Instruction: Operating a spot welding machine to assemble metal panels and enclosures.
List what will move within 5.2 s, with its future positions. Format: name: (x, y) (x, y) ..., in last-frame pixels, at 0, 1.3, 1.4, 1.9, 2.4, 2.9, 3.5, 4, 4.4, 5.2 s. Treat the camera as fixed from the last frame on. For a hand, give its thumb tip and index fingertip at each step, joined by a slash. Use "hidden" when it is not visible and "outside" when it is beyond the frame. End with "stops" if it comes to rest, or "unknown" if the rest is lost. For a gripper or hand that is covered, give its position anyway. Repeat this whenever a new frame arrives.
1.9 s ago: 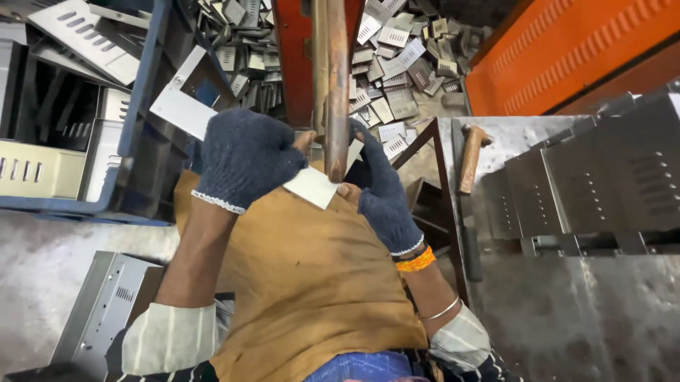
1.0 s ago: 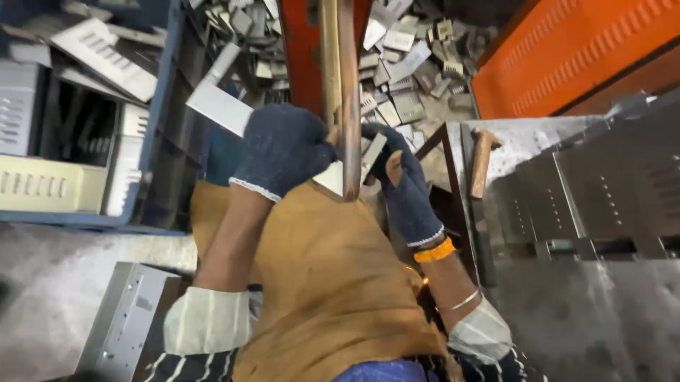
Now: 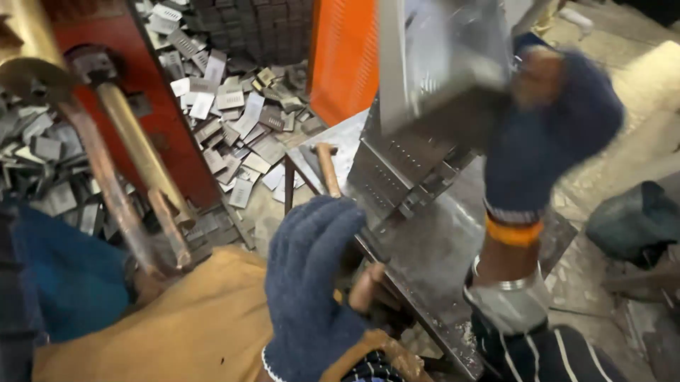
perforated sheet-metal chassis: outside outside outside outside outside outside outside outside (215, 127) (167, 238)
silver louvered panel: outside outside outside outside outside outside outside outside outside (82, 344)
left hand: (378, 259)/(354, 214) outside outside outside outside outside outside outside outside (148, 314)/(172, 293)
right hand: (531, 64)/(546, 68) outside outside outside outside/(101, 354) (133, 341)/(158, 315) (124, 347)/(154, 322) (88, 363)/(116, 330) (211, 167)/(210, 144) (222, 264)/(228, 236)

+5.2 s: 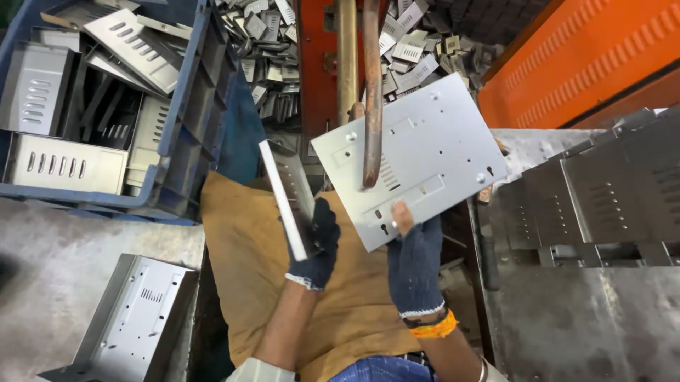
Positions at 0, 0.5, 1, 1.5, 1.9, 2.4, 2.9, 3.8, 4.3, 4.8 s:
perforated sheet-metal chassis: (409, 159) (410, 169) (406, 152) (399, 99) (397, 101) (403, 109) (402, 128) (398, 108) (393, 103) (376, 112)
silver louvered panel: (289, 198) (336, 212) (335, 183) (329, 128) (326, 125) (328, 140) (380, 200) (394, 184) hidden hidden
left hand: (292, 202)/(317, 198) (314, 200)/(340, 191) (352, 215)/(319, 162) (349, 160)/(312, 122) (347, 156)/(315, 118) (323, 155)/(326, 135) (333, 174)/(346, 145) (348, 181)/(350, 156) (369, 193)/(357, 158) (328, 202)/(309, 162)
right hand: (404, 207)/(410, 186) (398, 218)/(405, 192) (405, 203)/(405, 179) (397, 153)/(399, 129) (394, 153)/(399, 132) (401, 165)/(405, 139) (428, 155)/(431, 134) (434, 136)/(426, 120) (432, 123)/(422, 101) (411, 140)/(404, 111)

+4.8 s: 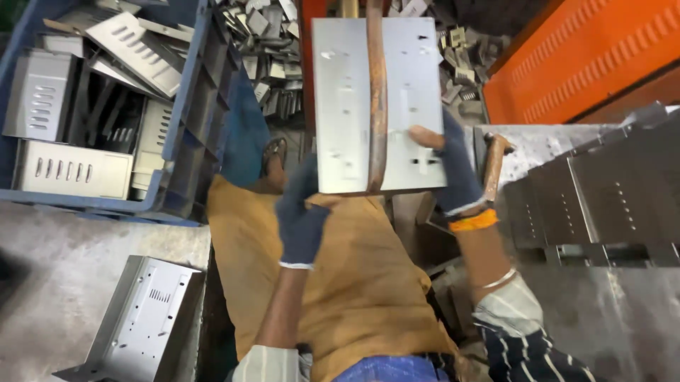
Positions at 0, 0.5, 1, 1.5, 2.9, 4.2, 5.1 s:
perforated sheet-metal chassis: (379, 106) (354, 114) (394, 106) (380, 134) (414, 121) (427, 164) (428, 141)
silver louvered panel: hidden hidden (402, 193) (345, 194) (392, 201) (341, 175) (348, 161)
left hand: (333, 198)/(313, 158) (297, 190)/(287, 165) (372, 224)/(343, 172) (348, 182)/(305, 161) (375, 211)/(365, 191) (358, 181)/(334, 132) (360, 175)/(339, 118)
right hand: (416, 132)/(409, 102) (394, 136)/(382, 117) (440, 126)/(424, 105) (423, 169)/(435, 142) (458, 116)/(444, 119) (390, 149)/(398, 160) (394, 148)/(404, 147)

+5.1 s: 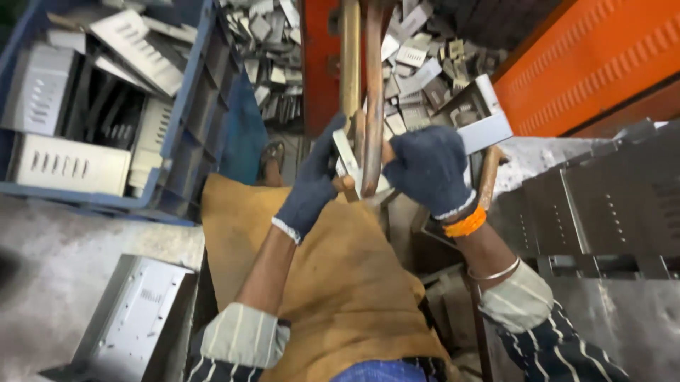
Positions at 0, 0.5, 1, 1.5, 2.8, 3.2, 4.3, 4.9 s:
perforated sheet-metal chassis: (430, 149) (376, 226) (285, 163) (290, 151) (335, 250) (620, 260) outside outside
silver louvered panel: (345, 164) (330, 239) (383, 183) (387, 171) (438, 248) outside (620, 180) outside
stack of louvered metal enclosures: (595, 212) (595, 212) (595, 212) (595, 212) (595, 212) (595, 212) (599, 223) (670, 236)
left hand: (358, 180)/(339, 118) (258, 221)/(291, 199) (354, 170)/(329, 178) (356, 161)/(327, 163) (425, 255)/(397, 272) outside (506, 229)/(495, 207) (542, 248)/(530, 233)
right hand: (394, 153)/(405, 153) (394, 220)/(398, 251) (382, 209)/(390, 159) (366, 199)/(391, 146) (464, 255)/(433, 218) outside (503, 264)/(557, 275) (521, 248)/(572, 280)

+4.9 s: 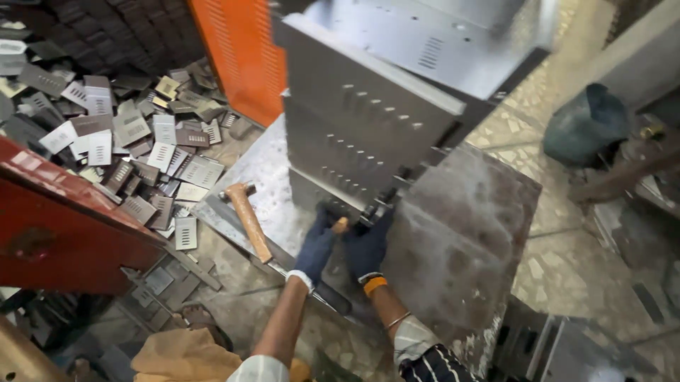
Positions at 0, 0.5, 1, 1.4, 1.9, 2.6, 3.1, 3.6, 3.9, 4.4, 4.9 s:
grey sheet-metal enclosure: (356, 154) (397, 102) (393, 86) (404, 47) hidden hidden hidden hidden hidden hidden hidden
perforated sheet-metal chassis: (409, 58) (468, 24) (434, 36) outside hidden hidden hidden hidden hidden hidden hidden
silver louvered panel: (372, 101) (436, 57) (429, 36) outside hidden hidden hidden hidden hidden hidden hidden
stack of louvered metal enclosures: (361, 159) (388, 116) (383, 114) (203, 329) stops
left hand: (344, 222)/(335, 207) (369, 192)/(345, 171) (347, 228)/(338, 209) outside outside outside outside outside outside outside outside
right hand: (342, 226)/(393, 205) (362, 193)/(405, 181) (363, 185)/(409, 174) (294, 243)/(297, 238) outside outside outside outside outside outside outside

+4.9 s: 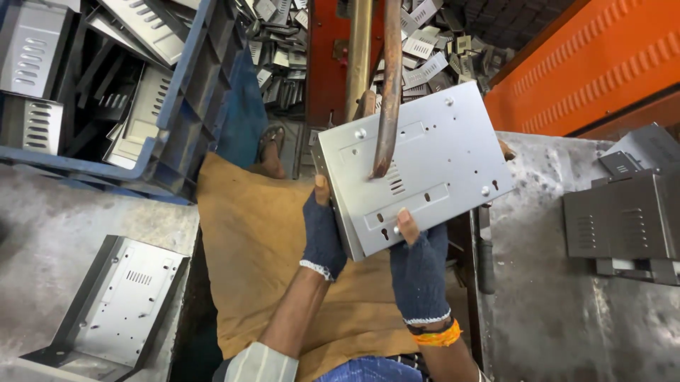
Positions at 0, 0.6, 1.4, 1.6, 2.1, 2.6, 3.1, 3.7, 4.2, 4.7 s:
perforated sheet-metal chassis: (414, 168) (406, 152) (416, 102) (420, 106) (422, 131) (423, 132) (422, 118) (421, 107) (404, 119) (371, 116)
cream louvered panel: (331, 196) (336, 181) (340, 119) (345, 124) (369, 197) (394, 213) (401, 205) hidden hidden hidden
left hand: (316, 179)/(343, 174) (359, 214)/(323, 159) (359, 145)/(323, 108) (362, 154)/(325, 115) (319, 159)/(315, 124) (340, 183)/(356, 166) (344, 184)/(350, 171) (383, 198)/(364, 156) (354, 195)/(334, 155) (310, 196)/(299, 168)
right hand: (405, 215)/(418, 188) (412, 199)/(415, 176) (409, 147)/(411, 125) (412, 148)/(415, 134) (445, 174)/(442, 141) (442, 164)/(450, 138) (439, 157)/(449, 126) (454, 130)/(447, 101) (440, 142)/(436, 108) (411, 150)/(411, 115)

